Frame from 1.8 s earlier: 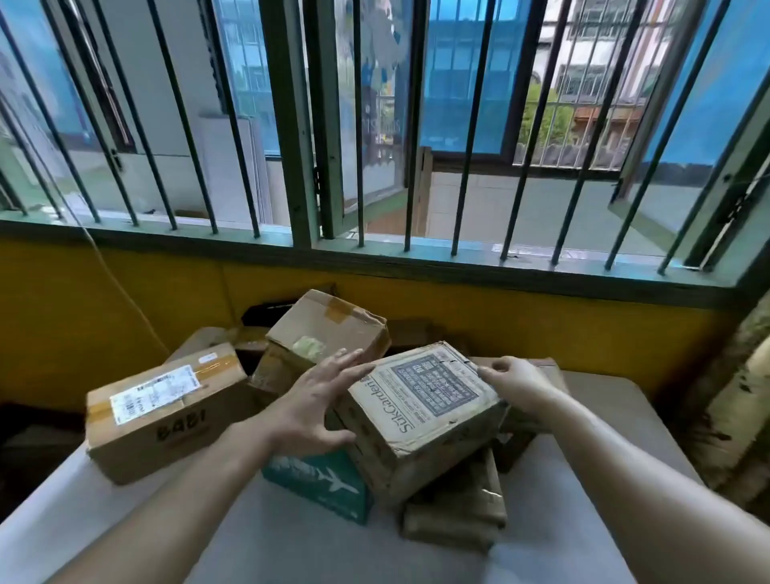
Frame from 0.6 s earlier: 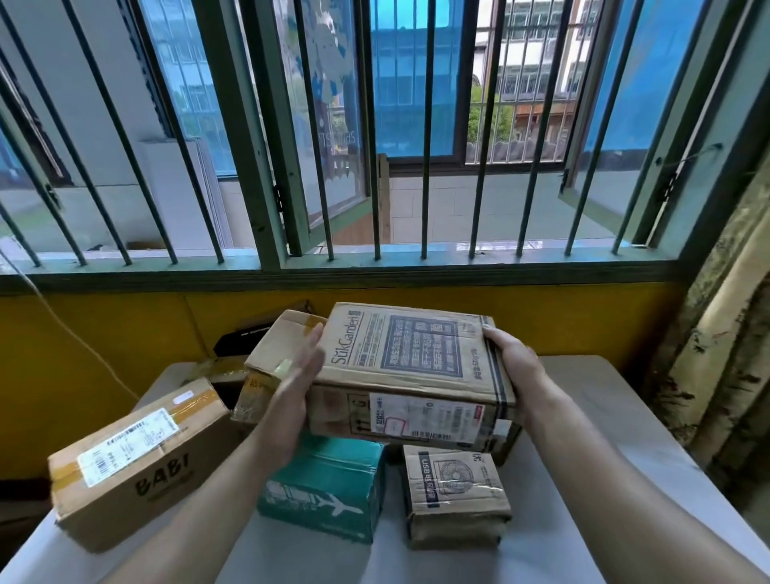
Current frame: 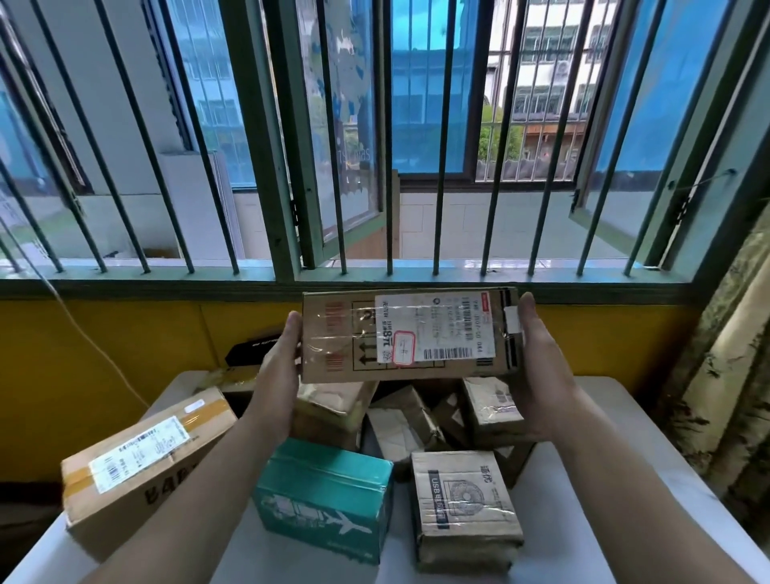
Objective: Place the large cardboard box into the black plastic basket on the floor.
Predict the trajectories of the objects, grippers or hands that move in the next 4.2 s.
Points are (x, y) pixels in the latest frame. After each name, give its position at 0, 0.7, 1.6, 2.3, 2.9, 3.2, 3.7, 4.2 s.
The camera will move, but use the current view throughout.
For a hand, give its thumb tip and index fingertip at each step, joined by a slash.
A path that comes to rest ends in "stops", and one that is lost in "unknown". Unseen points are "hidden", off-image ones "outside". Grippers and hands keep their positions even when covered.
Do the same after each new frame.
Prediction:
large SukGarden cardboard box: (409, 335) (419, 322) outside outside outside outside outside outside
left hand: (295, 314)/(334, 320) (261, 292)/(299, 268) outside outside outside outside outside outside
right hand: (521, 297)/(468, 313) (564, 291)/(515, 281) (28, 350)/outside outside outside outside outside outside

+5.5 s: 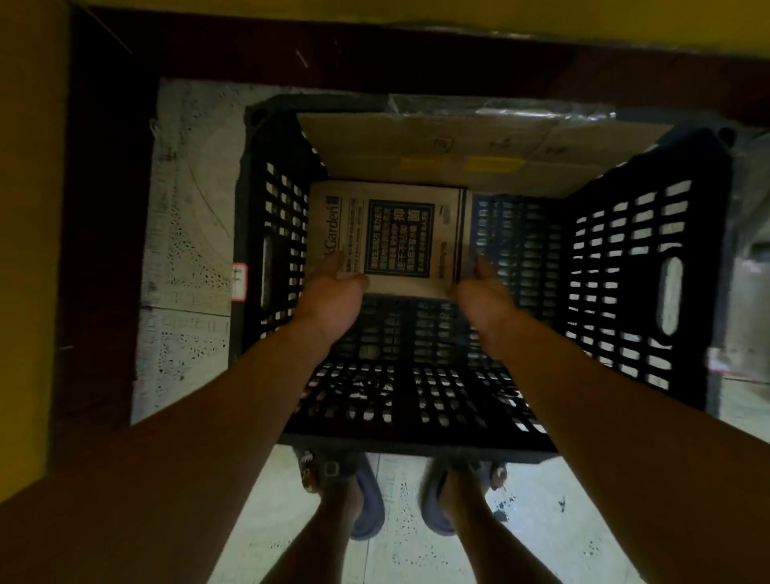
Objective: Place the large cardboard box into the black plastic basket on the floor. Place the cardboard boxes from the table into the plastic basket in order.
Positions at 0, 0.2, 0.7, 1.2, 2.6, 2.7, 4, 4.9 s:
large SukGarden cardboard box: (389, 240) (373, 234) stops
left hand: (363, 277)/(347, 249) (374, 262)/(371, 242) unknown
right hand: (452, 292)/(467, 254) (484, 299)/(482, 263) unknown

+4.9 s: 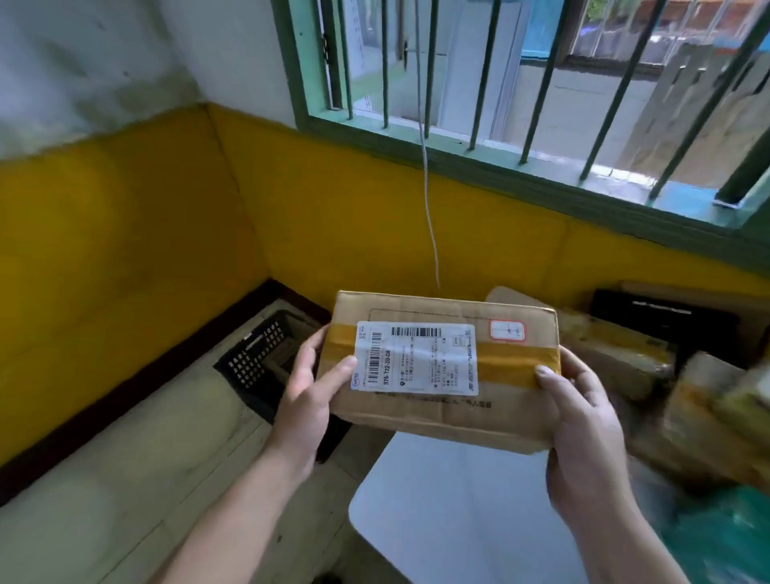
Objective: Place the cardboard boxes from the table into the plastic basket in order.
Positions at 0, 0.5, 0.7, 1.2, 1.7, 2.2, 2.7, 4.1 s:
long BABI cardboard box with orange tape: (440, 368) (197, 350) (201, 338) (251, 320) (273, 336) (300, 364) (320, 382) (323, 396)
left hand: (352, 357)/(344, 323) (161, 357)/(165, 343) (170, 351)/(174, 338) (223, 334)/(222, 321) (262, 336)/(268, 320) (297, 363)/(298, 348) (305, 396)/(311, 389) (293, 278)/(301, 280)
right hand: (542, 365)/(550, 342) (252, 343)/(296, 318) (254, 349)/(272, 328) (280, 339)/(306, 335) (286, 354)/(310, 358) (296, 391)/(304, 393) (317, 397)/(327, 402) (303, 316)/(325, 316)

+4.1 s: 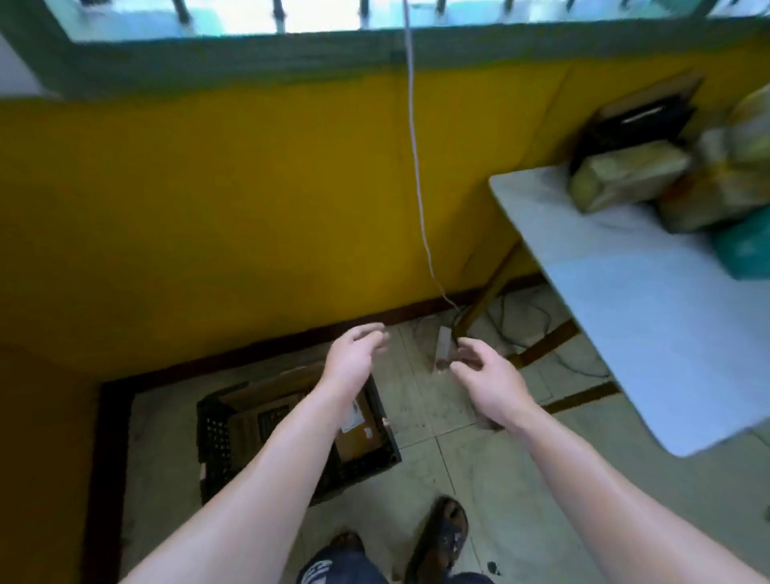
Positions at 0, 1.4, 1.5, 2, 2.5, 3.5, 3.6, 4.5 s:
cardboard box with red-printed tape: (710, 195) (710, 195) (710, 195) (706, 182) (716, 174) (769, 151) (765, 154) outside
left hand: (378, 329)/(388, 323) outside/(769, 181) outside/(745, 174) (769, 183)/(739, 182) outside/(758, 163) outside outside outside
right hand: (451, 356)/(457, 333) outside outside outside outside outside outside outside

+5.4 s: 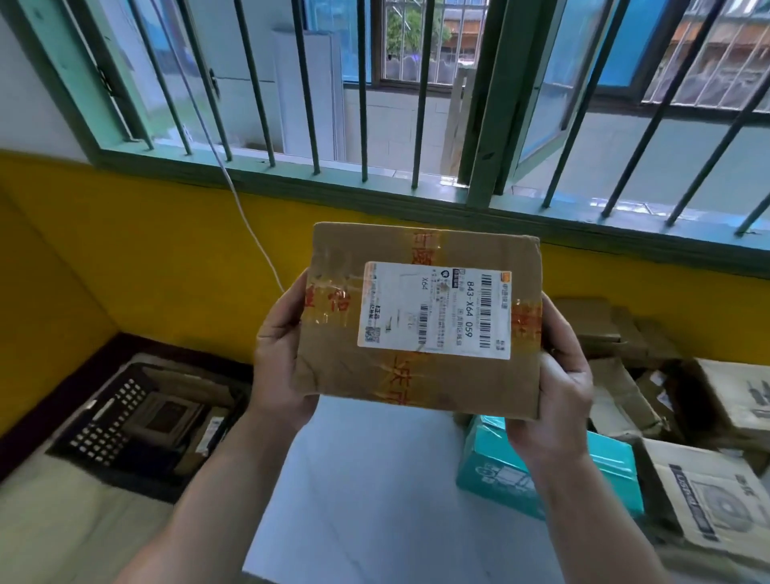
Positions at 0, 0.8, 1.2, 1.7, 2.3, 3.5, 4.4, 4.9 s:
cardboard box with red-printed tape: (419, 319) outside outside (57, 377) (79, 406) (117, 445) (124, 453) (124, 453)
left hand: (312, 304)/(320, 271) outside outside (11, 381)/(16, 370) (63, 391)/(76, 394) (111, 433)/(110, 436) (53, 323)/(70, 329) (86, 360)/(108, 365)
right hand: (530, 330)/(533, 289) (76, 379)/(71, 346) (54, 365)/(44, 343) (107, 370)/(114, 361) (114, 395)/(112, 402) (131, 446)/(139, 449) (75, 345)/(94, 347) (94, 402)/(105, 399)

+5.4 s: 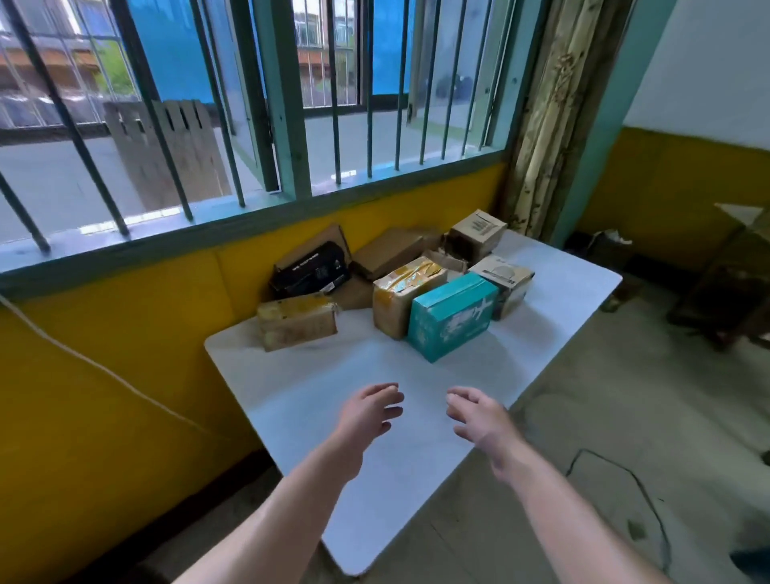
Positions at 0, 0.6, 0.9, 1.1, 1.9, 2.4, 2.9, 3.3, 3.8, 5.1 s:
flat cardboard box with yellow tape: (407, 293) (407, 293) (404, 299) (399, 294) (387, 257) (400, 207) (396, 220) (348, 325) outside outside
left hand: (396, 390)/(402, 386) (396, 289)/(377, 299) (389, 282)/(375, 297) (381, 270)/(383, 282) (391, 258)/(373, 243) (414, 196)/(368, 207) (404, 223)/(372, 223) (368, 345)/(334, 342) outside outside
right hand: (448, 396)/(444, 391) (450, 271)/(448, 268) (434, 259)/(437, 253) (427, 251)/(425, 253) (437, 225)/(428, 226) (466, 180)/(460, 172) (463, 188)/(454, 181) (401, 269)/(389, 267) (242, 522)/(233, 521) outside

